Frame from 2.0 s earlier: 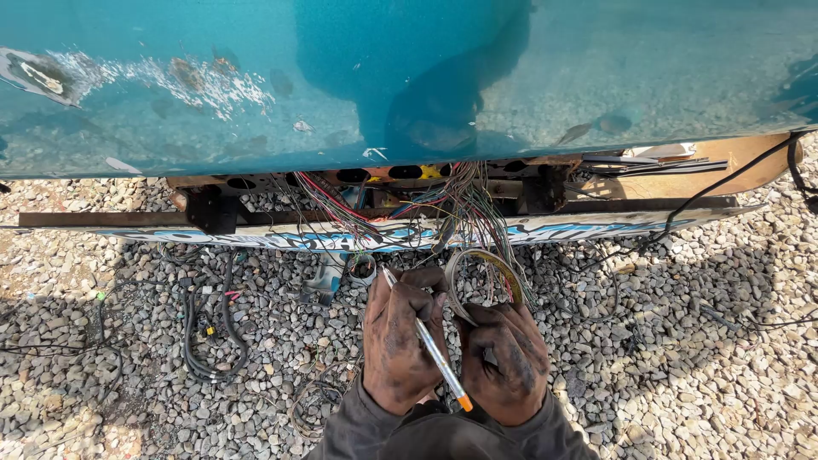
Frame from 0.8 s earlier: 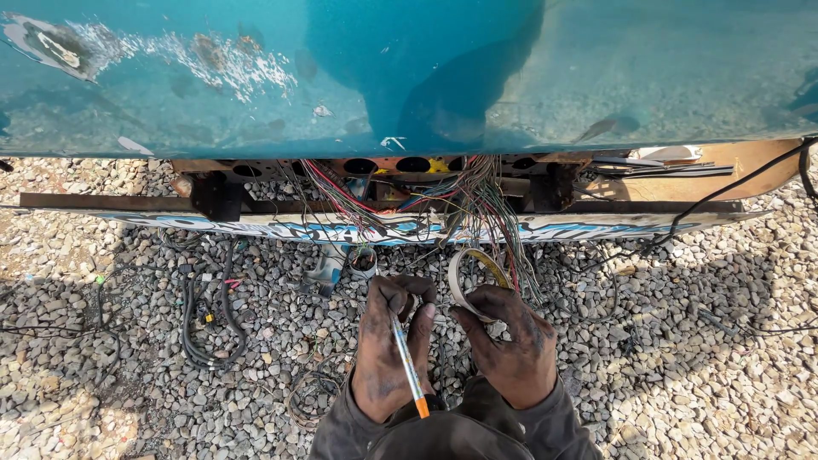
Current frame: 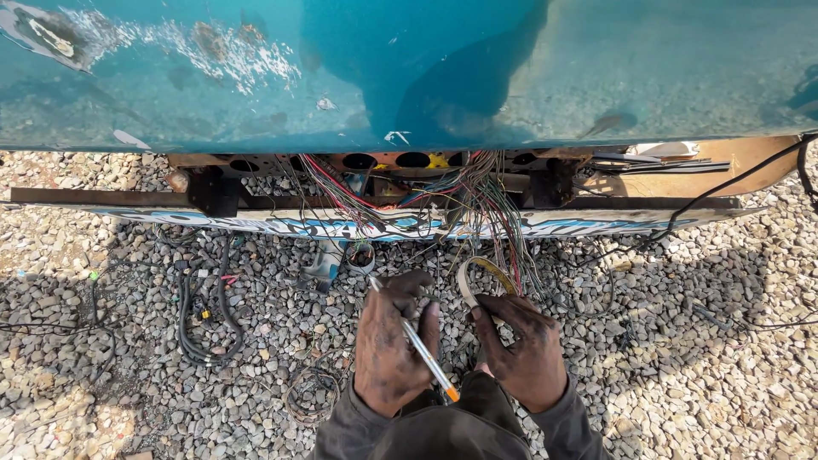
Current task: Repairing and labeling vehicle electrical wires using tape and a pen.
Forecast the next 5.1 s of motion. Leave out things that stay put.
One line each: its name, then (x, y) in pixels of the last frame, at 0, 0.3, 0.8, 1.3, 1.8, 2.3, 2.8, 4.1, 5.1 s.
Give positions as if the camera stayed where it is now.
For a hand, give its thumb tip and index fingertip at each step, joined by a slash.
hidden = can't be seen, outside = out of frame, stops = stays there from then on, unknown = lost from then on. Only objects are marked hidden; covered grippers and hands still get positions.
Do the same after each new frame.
pen with orange end: (417, 341) (445, 345) (453, 345) (450, 364) (381, 366) (393, 345) (440, 385) (406, 355) (357, 301)
roll of masking tape: (488, 290) (482, 288) (482, 290) (474, 306) (495, 300) (594, 223) (564, 196) hidden (563, 191)
small piece of masking tape: hidden hidden hidden hidden hidden (448, 321) (480, 339) (455, 301) (410, 259)
left hand: (433, 306)/(415, 299) (456, 320)/(449, 309) (461, 332)/(458, 317) (470, 351)/(458, 342) (419, 319)/(396, 312) (439, 324)/(411, 307) (466, 350)/(448, 341) (433, 317)/(414, 309) (390, 277)/(372, 268)
right hand: (478, 316)/(479, 304) (476, 316)/(473, 303) (479, 316)/(476, 305) (479, 329)/(479, 328) (530, 297)/(517, 310) (597, 238)/(599, 233) (558, 211)/(562, 203) (578, 211)/(587, 194) (591, 231)/(593, 221)

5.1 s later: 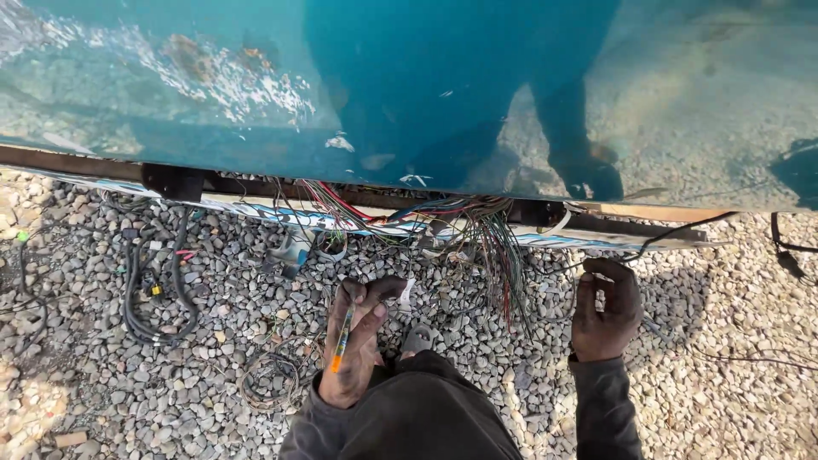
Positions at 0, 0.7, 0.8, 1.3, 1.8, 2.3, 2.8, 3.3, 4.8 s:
pen with orange end: (344, 335) (364, 356) (354, 354) (308, 331) (321, 321) (361, 338) (362, 351) (396, 336) (446, 331)
small piece of masking tape: (406, 291) (422, 297) (416, 296) (385, 295) (360, 240) (397, 256) (395, 273) (402, 270) (443, 265)
left hand: (383, 311)/(363, 297) (392, 321)/(379, 313) (385, 318)/(371, 309) (353, 309)/(341, 295) (349, 295)/(333, 271) (379, 301)/(367, 286) (379, 316)/(365, 299) (409, 304)/(387, 293) (458, 295)/(436, 307)
right hand: (591, 272)/(595, 263) (477, 371)/(467, 346) (478, 382)/(471, 351) (439, 377)/(438, 360) (429, 345)/(419, 340) (466, 348)/(473, 319) (468, 337)/(463, 330) (489, 336)/(479, 331) (509, 331)/(500, 326)

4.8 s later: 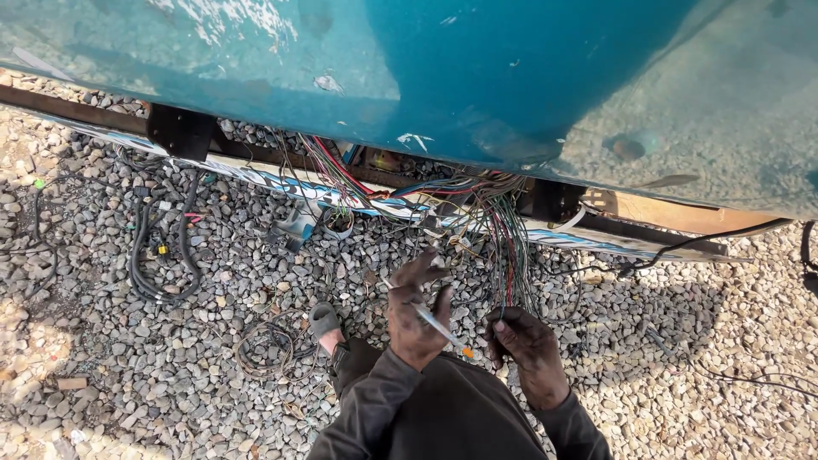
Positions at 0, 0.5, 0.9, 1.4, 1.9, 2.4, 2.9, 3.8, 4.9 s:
pen with orange end: (432, 319) (468, 297) (414, 278) (392, 224) (386, 259) (416, 329) (408, 356) (377, 341) (388, 337)
small piece of masking tape: (436, 252) hidden hidden hidden (392, 191) (430, 249) (458, 266) (465, 274) (436, 266)
bundle of multicolored wires: (509, 245) (507, 247) (504, 246) (503, 247) (503, 245) (503, 239) (497, 232) (493, 229) (488, 226)
left hand: (449, 284)/(424, 294) (469, 263)/(453, 270) (434, 242)/(398, 247) (413, 195)/(374, 198) (413, 226)/(367, 224) (451, 293)/(404, 289) (424, 310)/(409, 298) (400, 288)/(410, 283) (401, 287)/(403, 276)
right hand: (499, 327)/(491, 321) (497, 328)/(490, 324) (497, 327)/(488, 321) (493, 330)/(483, 324) (483, 334)/(476, 326) (496, 330)/(498, 286) (483, 302)/(482, 292) (482, 298)/(486, 282) (473, 297)/(483, 285)

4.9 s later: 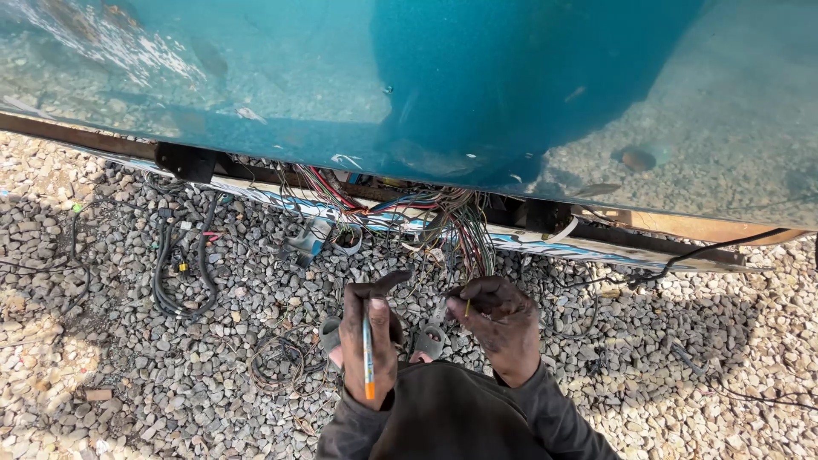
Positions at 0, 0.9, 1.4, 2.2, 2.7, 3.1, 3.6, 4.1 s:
pen with orange end: (367, 348) (351, 351) (499, 417) (539, 211) (537, 225) (529, 223) (547, 225) (547, 225)
small piece of masking tape: (414, 277) (456, 320) (575, 402) (749, 415) (741, 433) (745, 430) (732, 427) (701, 420)
bundle of multicolored wires: (469, 238) (473, 255) stops
left hand: (378, 298)/(384, 288) (367, 311)/(374, 291) (511, 453)/(516, 423) (531, 215)/(525, 214) (523, 218)/(512, 208) (518, 213)/(510, 197) (529, 214)/(522, 204) (497, 277)/(484, 266)
right hand: (453, 308)/(463, 296) (474, 326)/(481, 292) (579, 424)/(589, 404) (756, 429)/(760, 412) (751, 445)/(749, 429) (756, 444)/(755, 426) (742, 440)/(740, 423) (711, 433)/(709, 418)

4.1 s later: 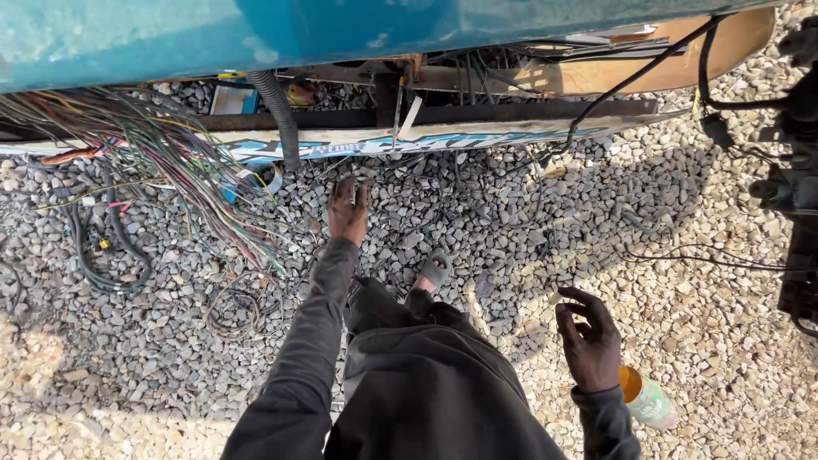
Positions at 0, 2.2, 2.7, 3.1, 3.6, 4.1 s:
small piece of masking tape: (555, 298) hidden hidden hidden (196, 321) (151, 306)
black-handled hand tool: hidden hidden hidden (35, 217) (146, 356) (105, 354)
left hand: (366, 188)/(356, 179) (145, 150)/(150, 150) (160, 121)/(165, 122) (50, 202)/(30, 195) (146, 374)/(152, 356) (115, 378)/(110, 371)

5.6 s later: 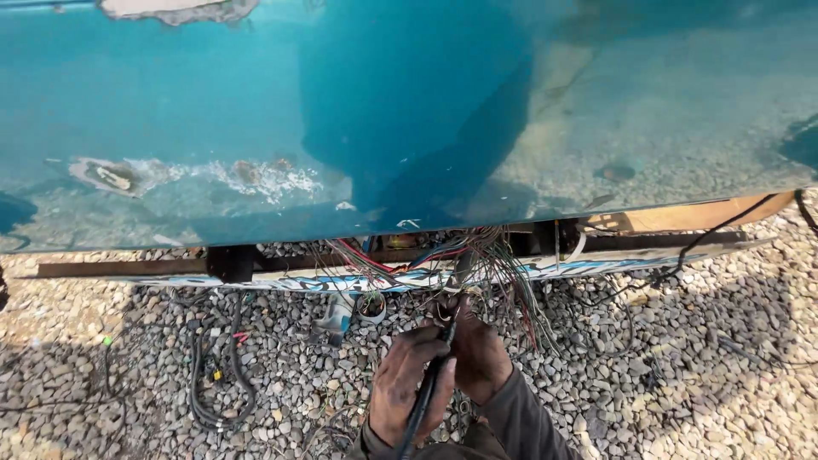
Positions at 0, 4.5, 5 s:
black-handled hand tool: (429, 377) hidden (337, 319)
left hand: (451, 363)/(441, 347) (514, 28)/(509, 1) (379, 289)/(373, 279)
right hand: (465, 306)/(439, 308) (674, 15)/outside (557, 262)/(514, 267)

